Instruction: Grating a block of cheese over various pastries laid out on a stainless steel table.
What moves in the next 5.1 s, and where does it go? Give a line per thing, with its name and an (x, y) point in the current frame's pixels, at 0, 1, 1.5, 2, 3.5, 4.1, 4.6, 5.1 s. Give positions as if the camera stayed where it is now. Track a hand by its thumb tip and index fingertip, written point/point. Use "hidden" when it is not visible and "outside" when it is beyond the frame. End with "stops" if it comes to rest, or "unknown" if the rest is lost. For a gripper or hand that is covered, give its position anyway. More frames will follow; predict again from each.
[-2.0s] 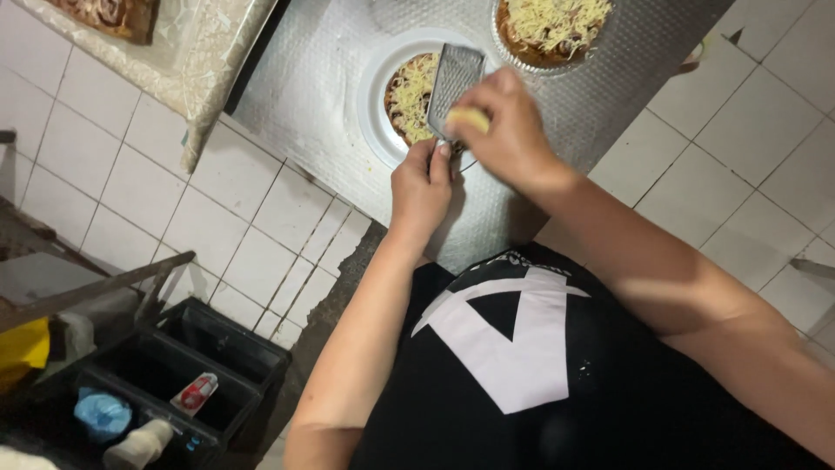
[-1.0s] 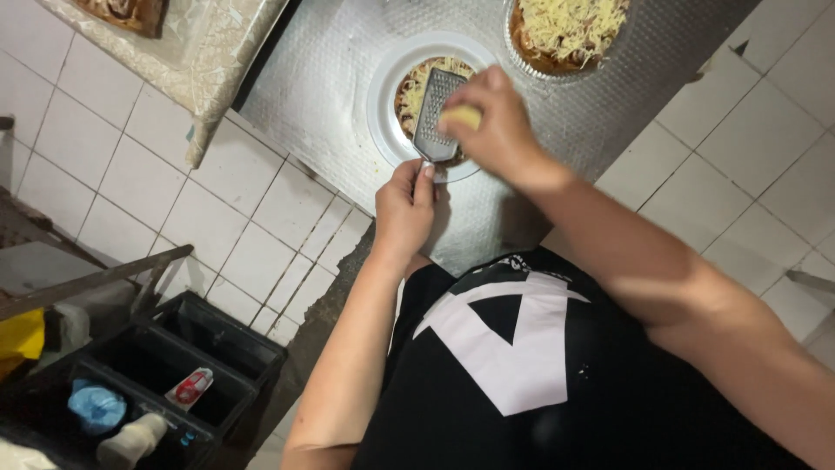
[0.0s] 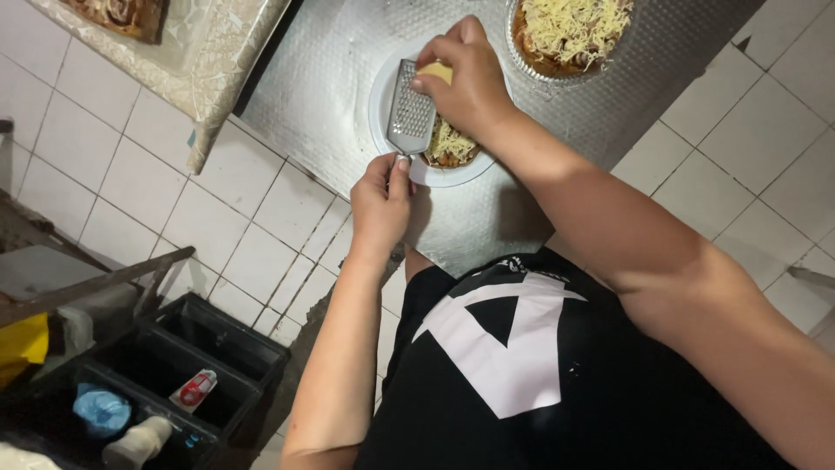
metal hand grater: (411, 115) (429, 88) (425, 102) (428, 120) outside outside outside outside
small piece of cheese: (436, 73) (448, 109) (457, 110) (467, 110) outside outside outside outside
left hand: (402, 162)/(410, 165) (420, 143)/(426, 143) (424, 152)/(430, 156) (408, 161)/(415, 167) outside outside outside outside
right hand: (409, 84)/(416, 72) (424, 99)/(429, 92) (438, 86)/(449, 81) (443, 101)/(455, 86) outside outside outside outside

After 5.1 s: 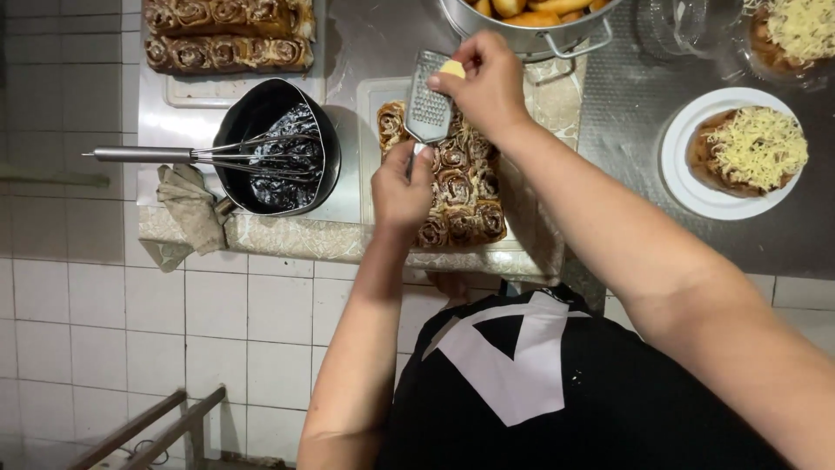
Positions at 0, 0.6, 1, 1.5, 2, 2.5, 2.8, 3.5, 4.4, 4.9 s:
metal hand grater: (429, 104) (419, 85) (403, 94) (381, 95) (374, 118) (389, 147) (405, 144) (438, 145) (475, 154) (484, 175)
small piece of cheese: (451, 69) (427, 114) (416, 107) (394, 113) (393, 118) (411, 125) (426, 149) (459, 118) hidden hidden
left hand: (427, 154)/(423, 147) (417, 141)/(410, 130) (401, 143)/(389, 131) (380, 142)/(376, 132) (375, 167)/(371, 158) (389, 196)/(386, 187) (407, 192)/(404, 184) (440, 192)/(445, 193) (474, 203)/(477, 200) (478, 223)/(480, 234)
right hand: (429, 85)/(456, 67) (410, 108)/(424, 109) (400, 101)/(419, 98) (370, 113)/(380, 106) (369, 121)/(386, 117) (389, 136)/(405, 124) (407, 149)/(418, 147) (443, 127)/(460, 119) (467, 129)/(493, 129) (475, 169)/(498, 129)

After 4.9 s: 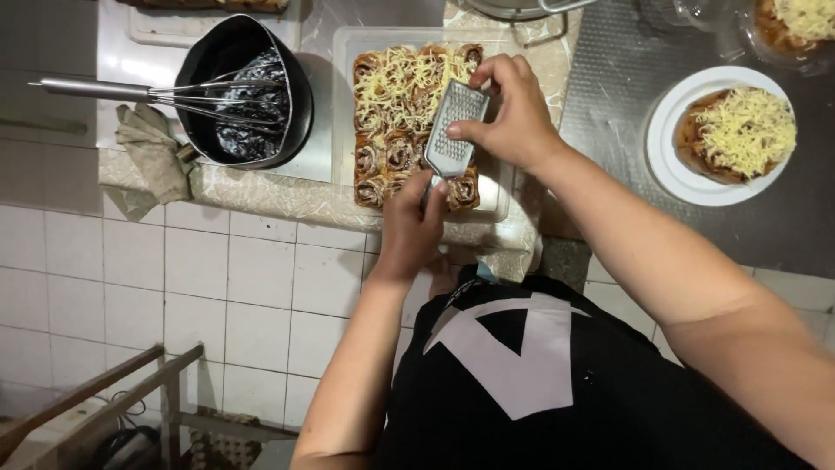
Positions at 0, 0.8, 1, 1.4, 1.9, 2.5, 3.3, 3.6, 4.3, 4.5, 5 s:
metal hand grater: (454, 133) (425, 156) (410, 170) (389, 176) (374, 188) (370, 191) (4, 183) outside outside outside outside
left hand: (444, 184)/(447, 197) (399, 214)/(392, 197) (384, 209)/(382, 192) (348, 200)/(346, 194) (341, 209)/(342, 212) (322, 217)/(325, 214) (18, 263)/(29, 241) outside outside outside outside
right hand: (447, 128)/(474, 86) (488, 127)/(466, 109) (454, 185)/(413, 162) (454, 176)/(425, 141) (441, 189)/(398, 162) (466, 193)/(424, 160) (222, 150)/(234, 145) (56, 105)/(68, 99) outside outside outside

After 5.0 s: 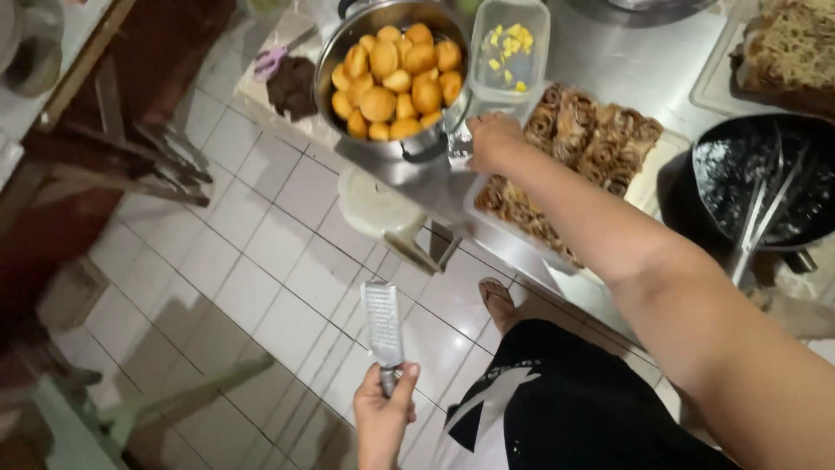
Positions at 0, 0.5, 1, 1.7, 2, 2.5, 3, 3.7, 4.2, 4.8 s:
metal hand grater: (384, 329) (385, 214) (434, 174) (729, 335) outside outside outside outside outside outside
block of cheese: (465, 144) (466, 186) (467, 245) (641, 422) outside outside outside outside outside outside
foil cheese wrapper: (461, 145) (464, 149) (451, 241) (650, 418) outside outside outside outside outside outside
left hand: (414, 373)/(410, 382) (407, 252)/(406, 252) (446, 227)/(454, 218) (688, 417)/(677, 393) outside outside outside outside outside outside
right hand: (470, 175)/(470, 141) (469, 162)/(466, 129) (461, 258)/(457, 218) outside outside outside outside outside outside outside

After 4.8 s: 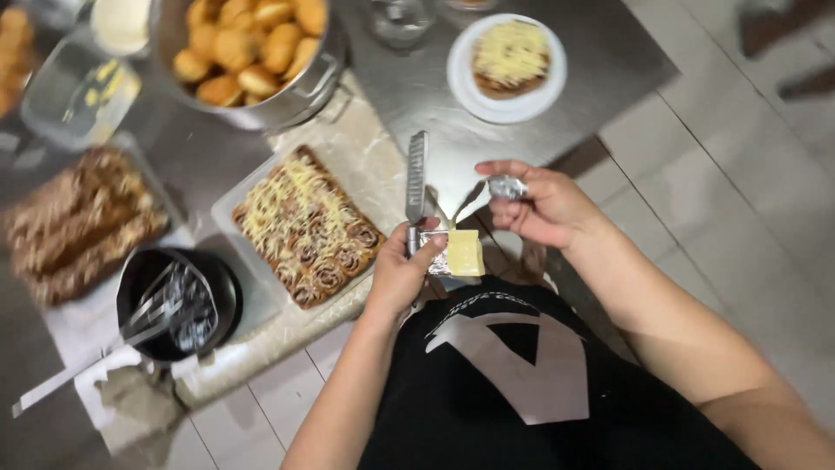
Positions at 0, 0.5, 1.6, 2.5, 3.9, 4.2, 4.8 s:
metal hand grater: (416, 183) (410, 155) (412, 128) (376, 165) (329, 236) (337, 233) (334, 240)
block of cheese: (461, 253) (478, 184) (483, 102) (435, 133) (347, 232) (352, 225) (335, 224)
foil cheese wrapper: (436, 253) (460, 198) (463, 150) hidden (451, 155) stops
crumpled scrap of foil: (508, 188) (423, 86) (427, 59) stops
left hand: (446, 237)/(436, 228) (457, 183)/(450, 183) (456, 136)/(445, 149) (404, 192)/(398, 197) (364, 273)/(369, 264) (371, 271)/(374, 262) (370, 276)/(366, 266)
right hand: (502, 186)/(486, 163) (439, 60)/(423, 63) (477, 116)/(478, 100) (434, 132)/(423, 126) (339, 245)/(329, 233) (341, 237)/(333, 223) (331, 240)/(317, 225)

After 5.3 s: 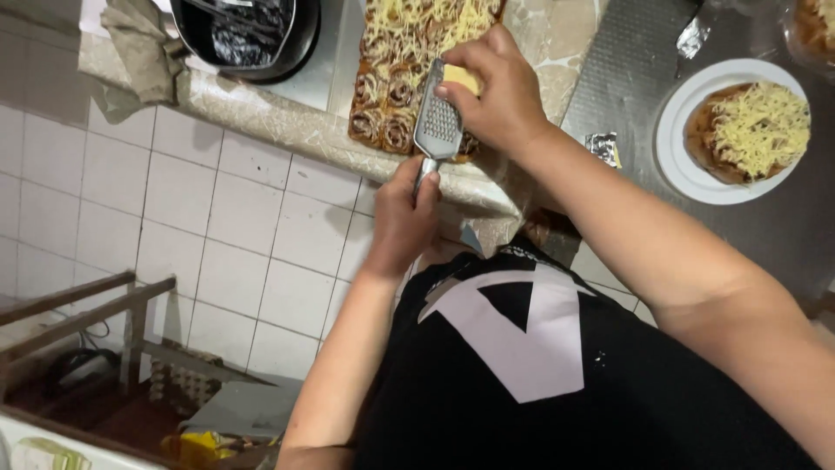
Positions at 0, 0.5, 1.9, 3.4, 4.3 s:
metal hand grater: (440, 117) (419, 106) (354, 99) (410, 54) outside
block of cheese: (461, 80) (442, 69) (367, 111) (437, 47) outside
left hand: (431, 173)/(438, 168) (412, 169)/(419, 178) (345, 161)/(352, 160) (395, 113)/(399, 125) (417, 58)/(428, 68)
right hand: (437, 87)/(445, 57) (420, 87)/(426, 61) (346, 109)/(344, 110) (411, 59)/(430, 10) outside

